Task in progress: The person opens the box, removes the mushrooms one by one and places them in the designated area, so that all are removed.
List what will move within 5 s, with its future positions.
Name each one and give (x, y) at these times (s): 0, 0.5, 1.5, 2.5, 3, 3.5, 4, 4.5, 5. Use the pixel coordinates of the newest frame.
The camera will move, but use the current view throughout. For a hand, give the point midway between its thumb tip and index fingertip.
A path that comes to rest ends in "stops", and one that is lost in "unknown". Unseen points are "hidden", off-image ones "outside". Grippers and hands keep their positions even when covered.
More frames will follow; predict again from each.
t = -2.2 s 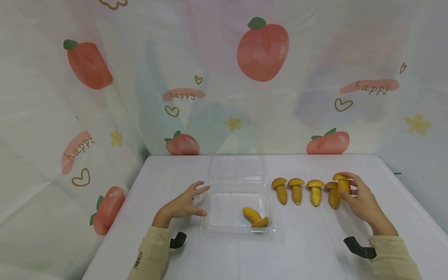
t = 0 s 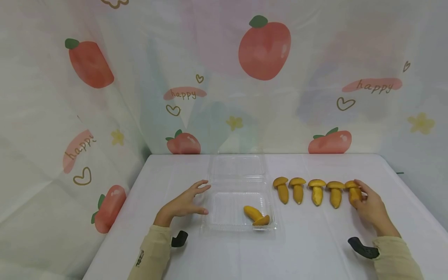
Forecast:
right hand: (363, 189) (362, 187) (351, 177) (324, 180) (308, 185) (293, 191) (275, 194) (258, 202) (252, 209)

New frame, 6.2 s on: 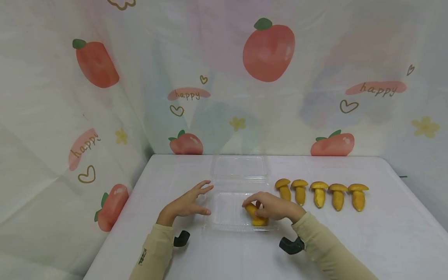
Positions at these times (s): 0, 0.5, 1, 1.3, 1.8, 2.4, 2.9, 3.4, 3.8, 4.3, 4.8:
yellow mushroom with brown cap: (256, 215) (253, 205) (257, 193) (265, 191) (273, 196) (287, 187) (294, 185) (307, 183) (315, 179) (337, 177) (353, 180)
right hand: (256, 210) (257, 198) (269, 193) (271, 185) (282, 192) (295, 187) (307, 179) (318, 173) (324, 174) (344, 173) (360, 175)

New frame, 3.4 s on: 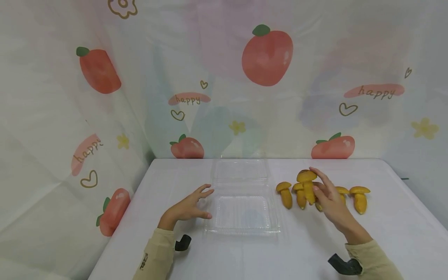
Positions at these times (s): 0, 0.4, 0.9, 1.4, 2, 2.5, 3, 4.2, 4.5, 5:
yellow mushroom with brown cap: (308, 185) (316, 182) (338, 179) (354, 182) (368, 184) (377, 188) (385, 195) (381, 201) stops
right hand: (318, 175) (325, 177) (345, 175) (360, 177) (375, 179) (386, 182) (395, 190) (394, 199) stops

